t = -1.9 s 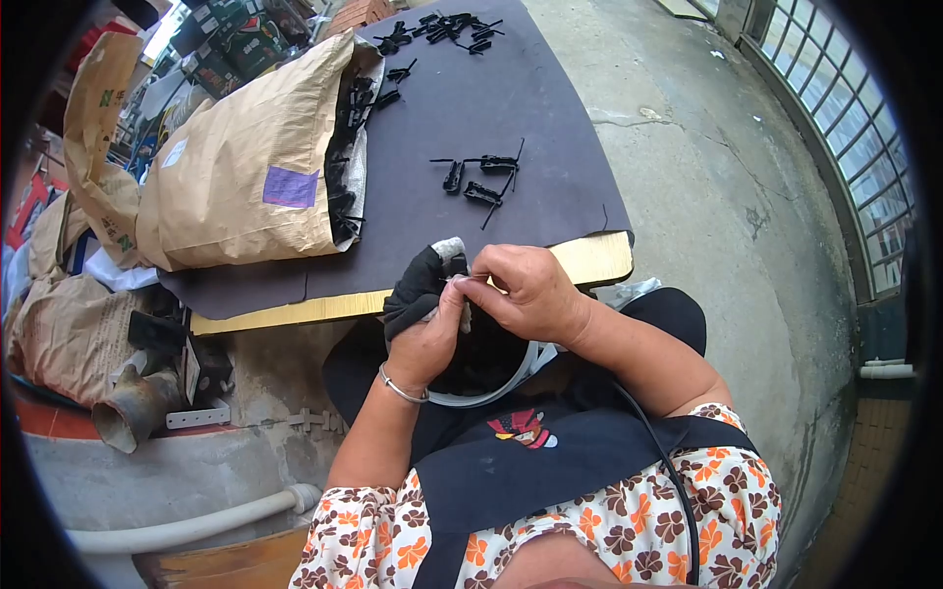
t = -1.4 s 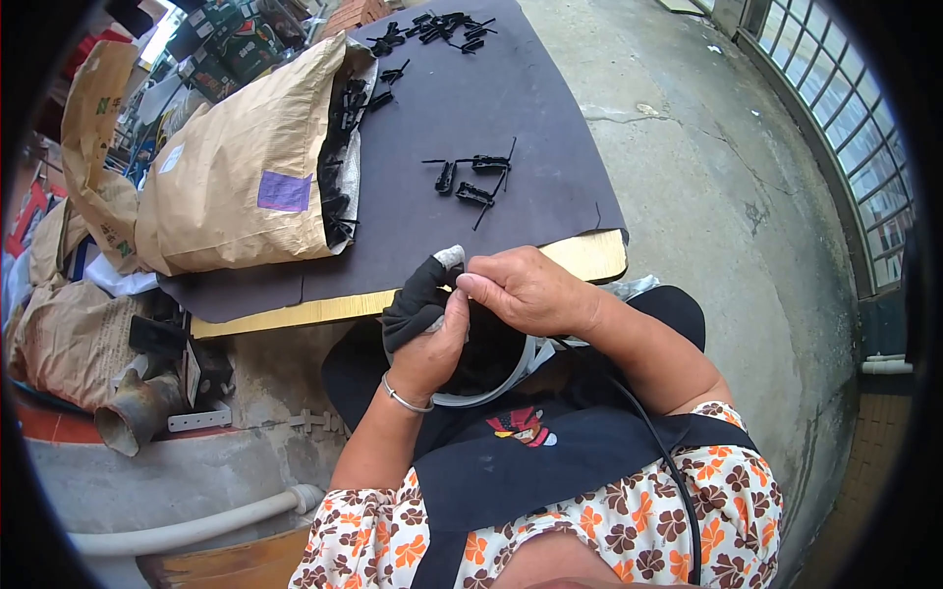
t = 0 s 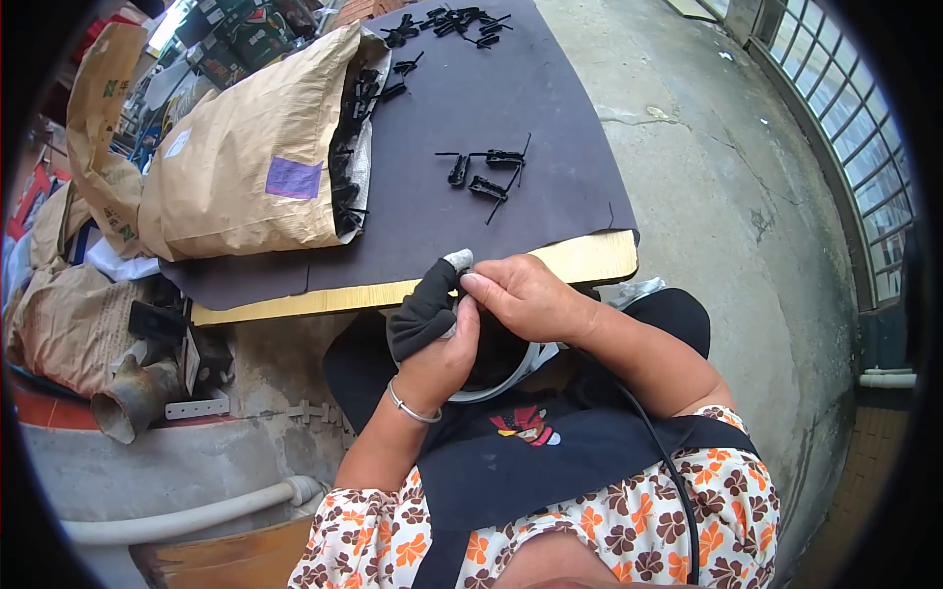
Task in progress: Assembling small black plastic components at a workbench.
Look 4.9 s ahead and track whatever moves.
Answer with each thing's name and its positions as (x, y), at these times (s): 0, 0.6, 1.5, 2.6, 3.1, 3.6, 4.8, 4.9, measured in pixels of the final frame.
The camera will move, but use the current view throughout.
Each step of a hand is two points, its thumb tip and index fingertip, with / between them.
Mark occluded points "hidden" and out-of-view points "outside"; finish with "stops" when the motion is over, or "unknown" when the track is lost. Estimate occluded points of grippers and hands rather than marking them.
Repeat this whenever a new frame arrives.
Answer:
black plastic clip: (463, 280) (431, 272) hidden hidden hidden hidden hidden hidden
black plastic clip: (488, 188) (488, 188) (488, 188) (466, 229) (464, 264) (466, 268) (444, 264) (465, 270)
left hand: (468, 297)/(462, 267) (448, 288)/(439, 249) (464, 301)/(473, 283) (466, 258)/(463, 260) (466, 287)/(464, 251) (468, 282)/(465, 248) (450, 275)/(440, 237) (469, 285)/(471, 252)
right hand: (465, 279)/(475, 297) (488, 294)/(486, 285) (466, 290)/(479, 300) (511, 246)/(508, 241) (473, 281)/(491, 277) (472, 274)/(489, 281) (483, 279)/(485, 268) (479, 279)/(483, 271)

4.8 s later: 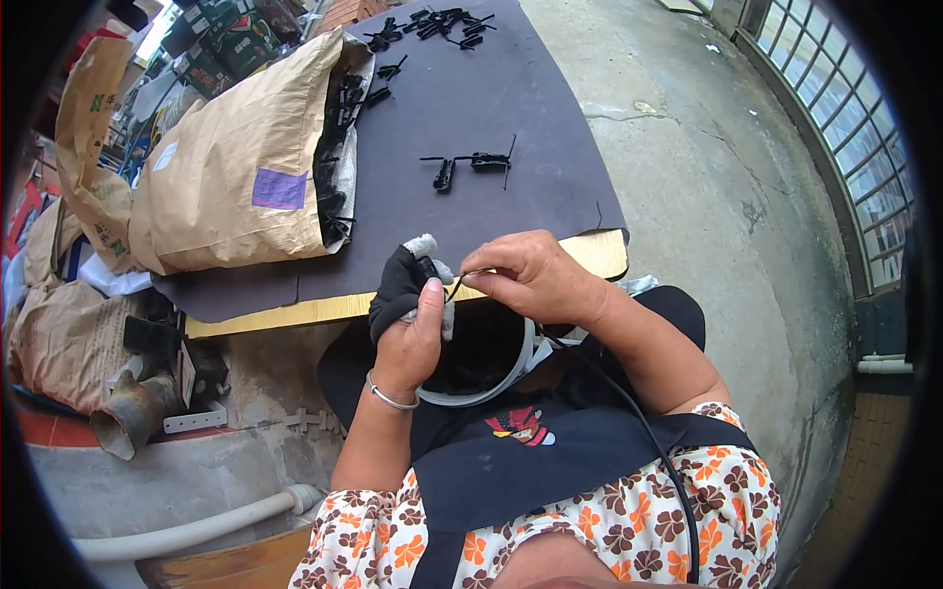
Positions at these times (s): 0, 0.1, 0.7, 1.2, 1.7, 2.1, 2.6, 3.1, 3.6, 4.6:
black plastic clip: (430, 271) (451, 277) hidden hidden hidden hidden hidden hidden hidden hidden
black plastic clip: (489, 161) (489, 161) (489, 161) (488, 155) (495, 154) (489, 205) (479, 232) (466, 267) (460, 270) (448, 277)
left hand: (437, 281)/(426, 244) (457, 291)/(457, 258) (459, 301)/(461, 274) (444, 293)/(430, 264) (481, 166)/(482, 128) (480, 213)/(490, 204) (446, 254)/(428, 217) (485, 295)/(487, 280) (465, 286)/(462, 242) (452, 291)/(461, 267)
right hand: (470, 285)/(472, 273) (466, 285)/(470, 276) (453, 289)/(472, 296) (517, 185)/(524, 167) (524, 183)/(513, 155) (497, 196)/(500, 192) (480, 237)/(492, 234) (453, 281)/(477, 260) (461, 277)/(478, 282) (462, 290)/(475, 289)

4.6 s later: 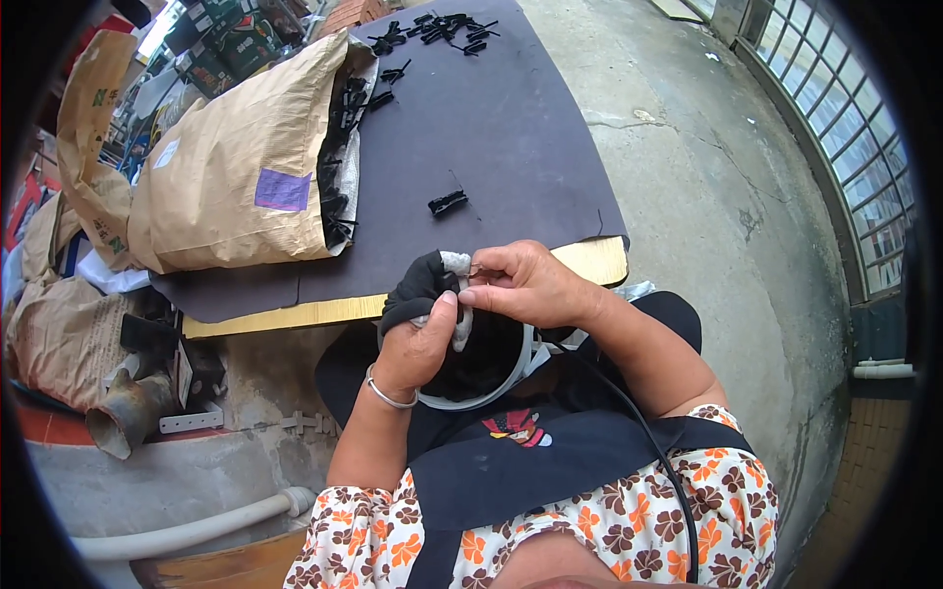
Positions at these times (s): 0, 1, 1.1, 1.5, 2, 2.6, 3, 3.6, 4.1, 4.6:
black plastic clip: (448, 202) (447, 216) (450, 224) (447, 244) (442, 279) hidden hidden (441, 285) (438, 287) hidden
left hand: (453, 295)/(463, 271) (426, 287)/(413, 253) (416, 276)/(405, 239) (470, 351)/(484, 315) (454, 289)/(445, 247) (455, 303)/(451, 264) (455, 300)/(449, 265) (444, 308)/(456, 283) (450, 295)/(451, 273) (446, 315)/(446, 291)
right hand: (464, 294)/(477, 294) (481, 215)/(496, 212) (490, 215)/(501, 211) (473, 286)/(485, 297) (444, 332)/(452, 312) (452, 292)/(468, 295) (450, 287)/(467, 292) (456, 296)/(462, 288) (454, 286)/(471, 290) (442, 296)/(460, 300)

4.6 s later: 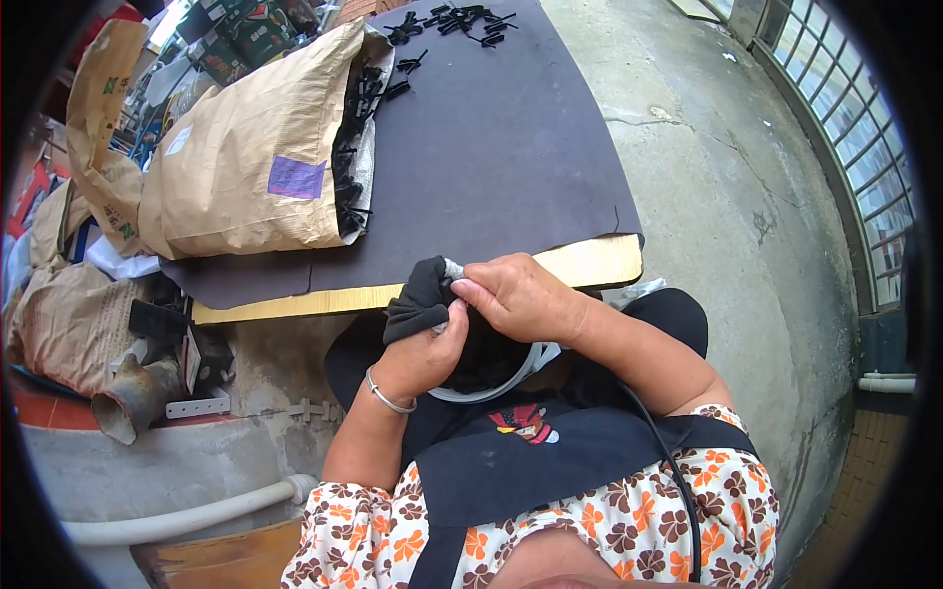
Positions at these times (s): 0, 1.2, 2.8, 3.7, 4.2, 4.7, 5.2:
brown paper sack: (250, 155) (215, 155) (224, 148) (230, 144) (234, 141) (237, 150) (233, 152)
heap of black plastic clips: (351, 143) (323, 146) (333, 145) hidden hidden (403, 146) (390, 148)
left hand: (459, 307)/(461, 283) (238, 164)/(229, 163) (281, 112)/(269, 95) unknown
right hand: (457, 288)/(475, 293) (484, 321)/(501, 316) (506, 325)/(512, 322) (580, 125)/(583, 134) (398, 69)/(403, 80) (461, 62)/(464, 76) (505, 50)/(509, 63)

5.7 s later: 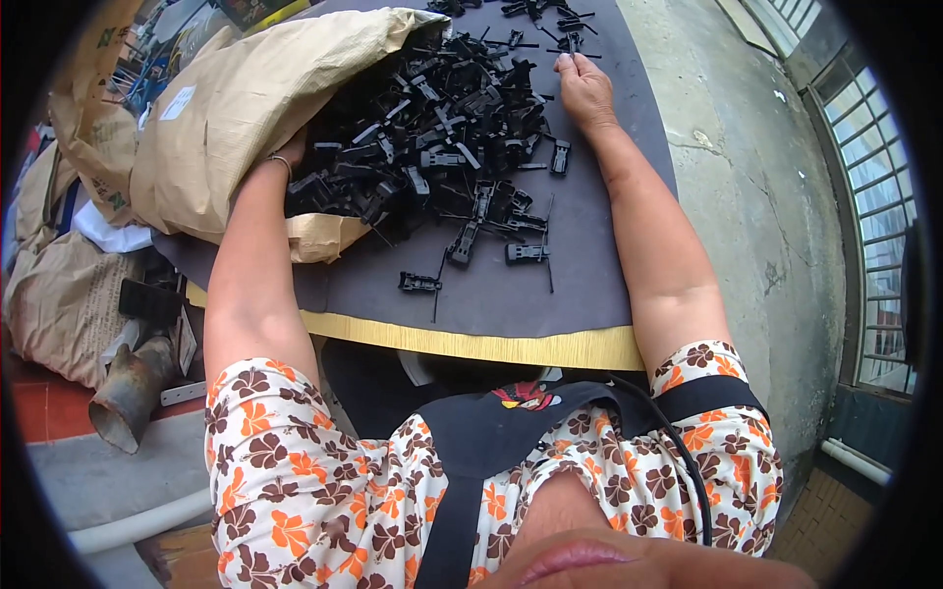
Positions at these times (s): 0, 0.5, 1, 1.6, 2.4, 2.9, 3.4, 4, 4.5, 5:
brown paper sack: (233, 115) (229, 120) (233, 121) (207, 173) (217, 218) stops
heap of black plastic clips: (427, 135) (442, 136) (449, 136) (471, 144) (454, 214) stops
black plastic clip: (526, 253) (526, 253) (526, 253) (526, 253) (556, 269) (545, 275) (496, 275) (506, 336) (496, 350) (477, 362)
left hand: (316, 110)/(290, 93) (299, 67)/(314, 59) (354, 101)/(333, 105) (423, 99)/(389, 115) (503, 244)/(492, 193) (499, 277)/(495, 232) (500, 264)/(485, 227) (509, 332)/(514, 296) (499, 341)/(496, 305) (481, 356)/(482, 319)
right hand: (559, 54)/(555, 65) (554, 57)/(544, 70) (563, 61)/(554, 75) (584, 204)/(588, 213) (556, 262)/(568, 245) (548, 271)/(548, 255) (534, 315)/(532, 286) (519, 321)/(530, 322) (503, 330)/(511, 333) (500, 354)/(504, 346)

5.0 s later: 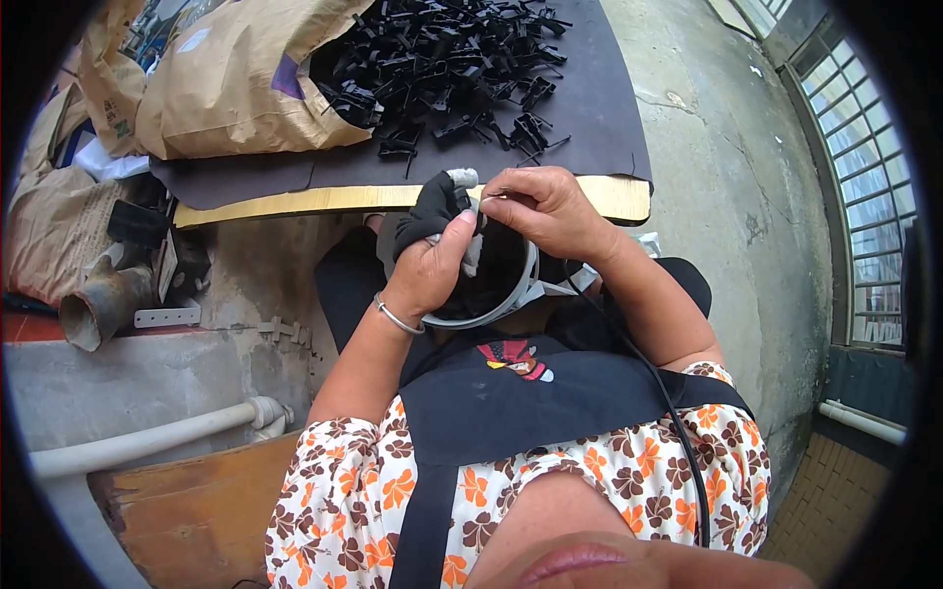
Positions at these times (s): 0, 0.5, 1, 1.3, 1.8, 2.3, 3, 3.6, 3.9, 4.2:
black plastic clip: (529, 135) (529, 135) (533, 135) (527, 140) (511, 169) (497, 176) (497, 181) (438, 241) (445, 230) (442, 225)
white plastic bucket: (483, 271) (483, 271) (483, 271) (483, 271) (483, 271) (469, 268) (468, 273) (474, 306) stops
left hand: (465, 213)/(466, 183) (482, 216)/(484, 197) (447, 214)/(444, 190) (446, 198)/(434, 170) (480, 260)/(477, 241) (498, 339)/(501, 333) (481, 337)/(479, 329) (432, 252)/(414, 213) (456, 250)/(453, 219) (459, 245)/(461, 213)
right hand: (484, 208)/(488, 203) (483, 201)/(495, 214) (562, 148)/(563, 133) (547, 160)/(548, 152) (531, 195)/(530, 184) (515, 184)/(518, 176) (516, 186)/(518, 179) (476, 270)/(472, 264) (459, 262)/(469, 249) (455, 228)/(475, 236)

